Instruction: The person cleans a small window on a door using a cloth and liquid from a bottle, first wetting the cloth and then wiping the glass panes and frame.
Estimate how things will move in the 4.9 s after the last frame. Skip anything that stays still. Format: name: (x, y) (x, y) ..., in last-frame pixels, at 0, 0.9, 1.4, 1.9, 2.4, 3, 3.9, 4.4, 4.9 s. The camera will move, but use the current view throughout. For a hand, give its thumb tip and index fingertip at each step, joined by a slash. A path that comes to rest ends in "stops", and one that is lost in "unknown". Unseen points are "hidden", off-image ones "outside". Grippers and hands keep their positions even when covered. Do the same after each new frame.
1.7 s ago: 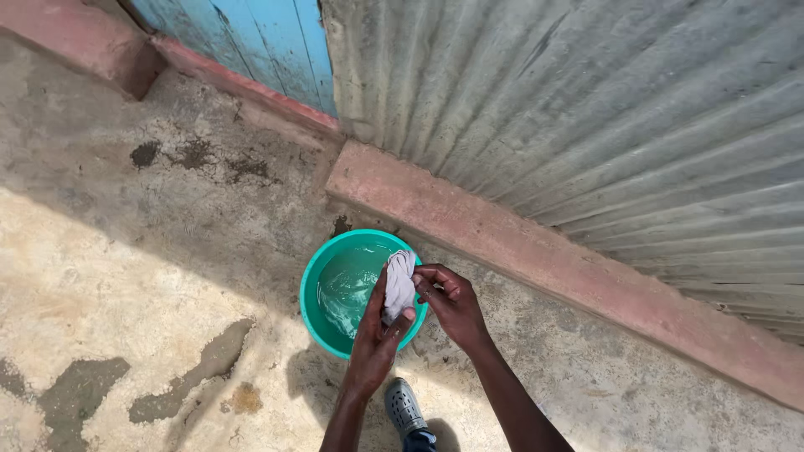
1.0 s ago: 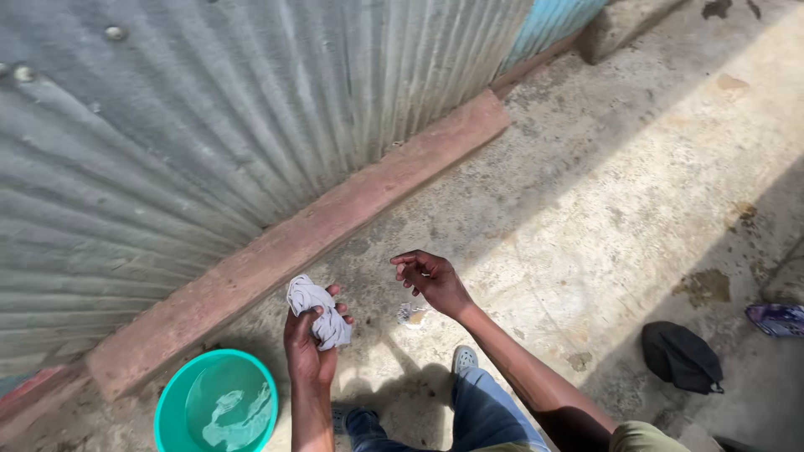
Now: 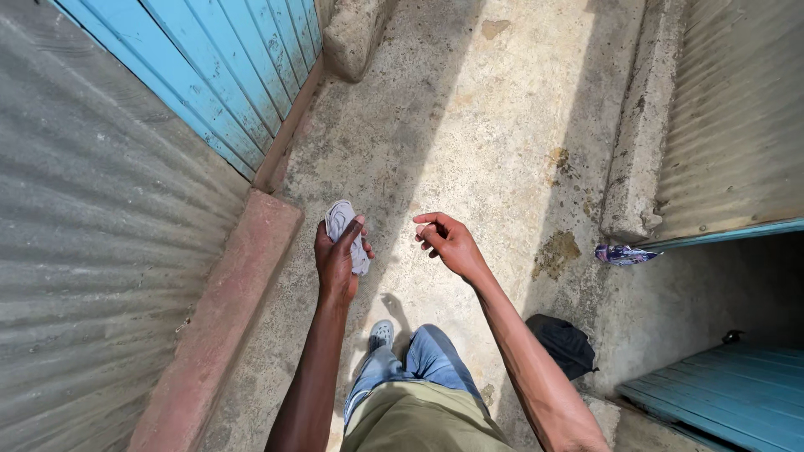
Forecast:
white cloth: (345, 234) (402, 149) (426, 125) (439, 153) (377, 180) (311, 372) outside outside outside
clear Sprite bottle with green cap: hidden (472, 6) (472, 6) (489, 6) outside (255, 358) outside outside outside
left hand: (361, 220)/(349, 215) (418, 143)/(400, 140) (435, 116)/(419, 111) (445, 142)/(434, 143) (378, 165)/(368, 173) (293, 370)/(295, 374) outside outside outside
right hand: (424, 230)/(416, 223) (456, 136)/(460, 129) (436, 111)/(456, 92) (457, 87)/(468, 67) (412, 94)/(408, 59) (275, 307)/(232, 302) outside outside outside

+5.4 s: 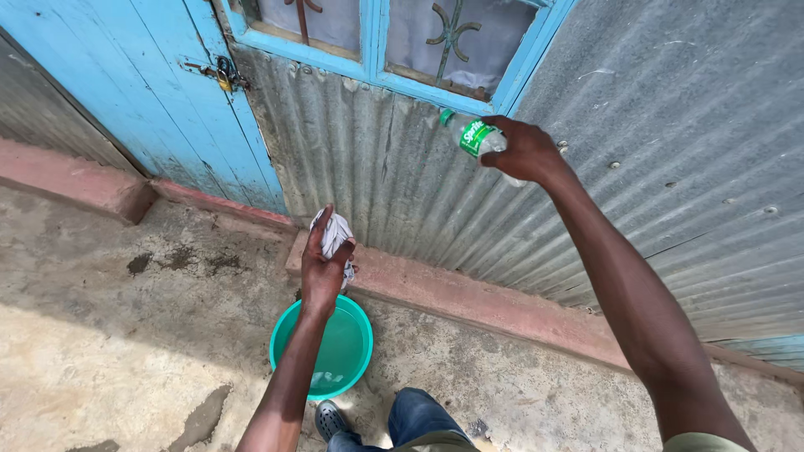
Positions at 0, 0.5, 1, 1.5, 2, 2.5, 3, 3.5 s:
white cloth: (334, 239) (449, 4) outside outside outside outside outside outside
clear Sprite bottle with green cap: (484, 143) (527, 19) (536, 1) outside outside outside outside outside
left hand: (351, 243)/(331, 207) (494, 95)/(480, 10) (521, 44)/outside outside (368, 16)/outside (363, 17)/outside outside outside
right hand: (481, 165)/(486, 119) (533, 45)/outside (557, 45)/outside outside outside outside outside outside

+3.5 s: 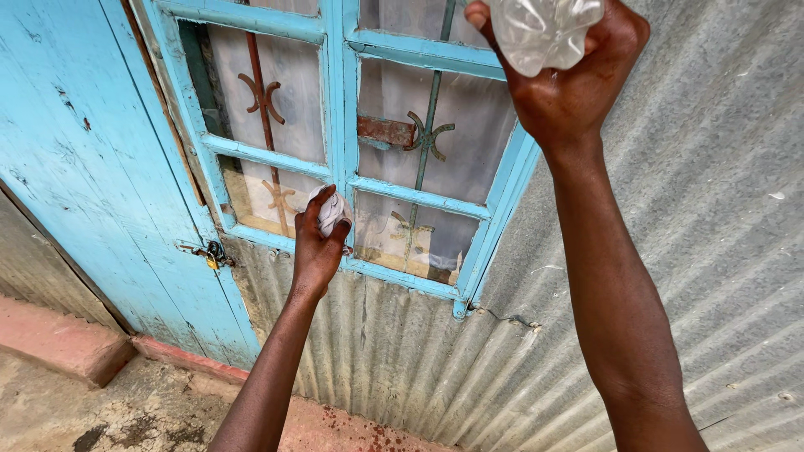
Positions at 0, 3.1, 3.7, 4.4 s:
white cloth: (332, 213) (258, 283) (269, 400) (353, 442)
clear Sprite bottle with green cap: (543, 30) (329, 146) (406, 337) outside
left hand: (345, 223)/(331, 186) (270, 291)/(262, 265) (278, 414)/(272, 381) outside/(353, 430)
right hand: (480, 30)/(521, 8) (347, 140)/(376, 124) (423, 318)/(415, 314) (396, 446)/(400, 451)

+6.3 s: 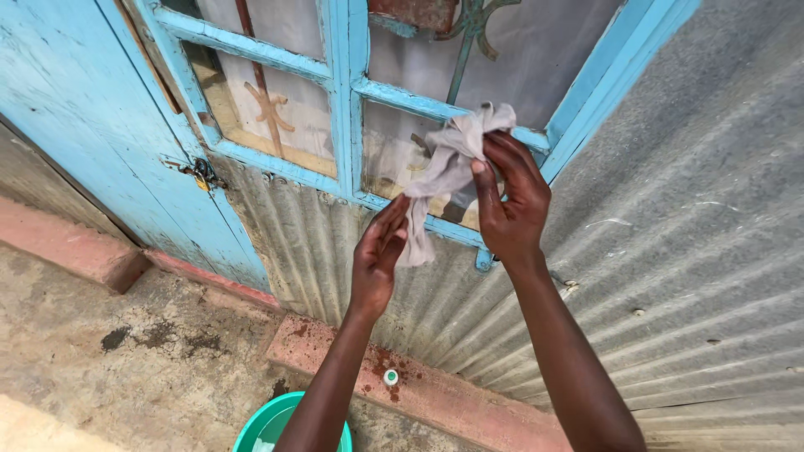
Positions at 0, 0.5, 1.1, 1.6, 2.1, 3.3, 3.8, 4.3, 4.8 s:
white cloth: (450, 163) (411, 86) outside outside outside hidden outside outside (395, 73)
left hand: (405, 231)/(403, 200) (431, 177)/(409, 143) (435, 92)/(429, 50) (422, 50)/outside outside outside outside (377, 21)/outside (349, 44)/outside
right hand: (473, 168)/(478, 146) (408, 136)/(403, 93) (453, 68)/(474, 15) (419, 33)/outside outside unknown

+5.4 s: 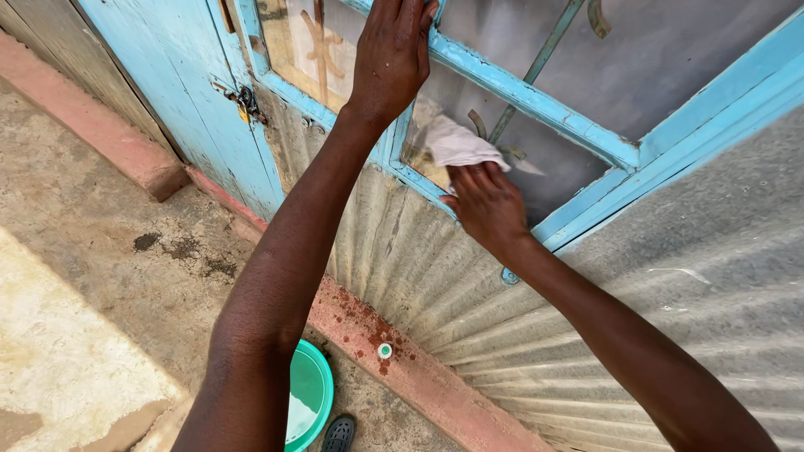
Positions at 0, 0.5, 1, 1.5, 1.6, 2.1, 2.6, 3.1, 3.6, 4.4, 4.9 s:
white cloth: (461, 147) (443, 202) (496, 233) (425, 171) (411, 145) (386, 77) (297, 42) (353, 96) (253, 40) outside (346, 59)
left hand: (430, 15)/outside (427, 40)/(425, 41) unknown
right hand: (446, 201)/(457, 164) (458, 238)/(440, 211) (495, 267)/(487, 234) (411, 186)/(419, 161) (404, 172)/(404, 140) outside outside outside outside outside outside

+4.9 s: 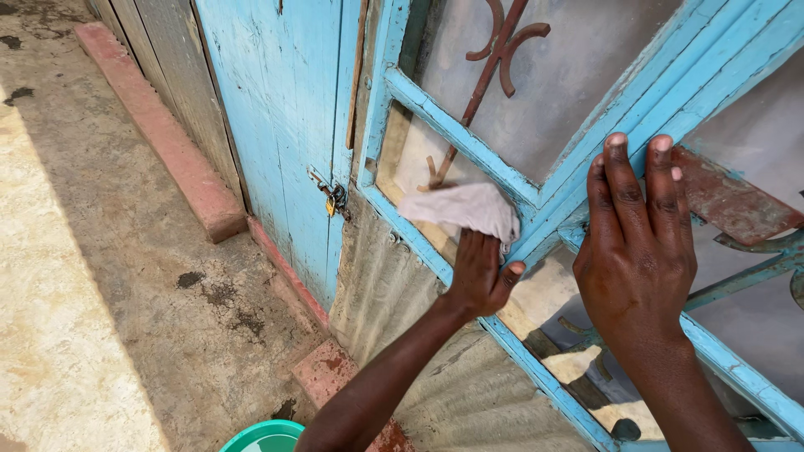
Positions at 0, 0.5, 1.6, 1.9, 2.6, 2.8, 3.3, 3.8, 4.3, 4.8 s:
white cloth: (467, 210) (472, 102) outside outside (514, 267) (511, 312) (555, 215) (551, 27) outside hidden
left hand: (508, 256)/(497, 209) (531, 133)/(505, 122) (556, 16)/(507, 9) outside (564, 164)/(546, 182) (533, 175)/(493, 190) (521, 192)/(530, 127) (644, 120)/(619, 50) outside unknown
right hand: (607, 200)/(598, 164) (611, 212)/(600, 162) (597, 211)/(589, 162) (598, 211)/(592, 157) (578, 179)/(553, 182) (594, 191)/(597, 233) (625, 59)/(567, 103) (600, 29)/outside (738, 54)/outside (656, 75)/outside

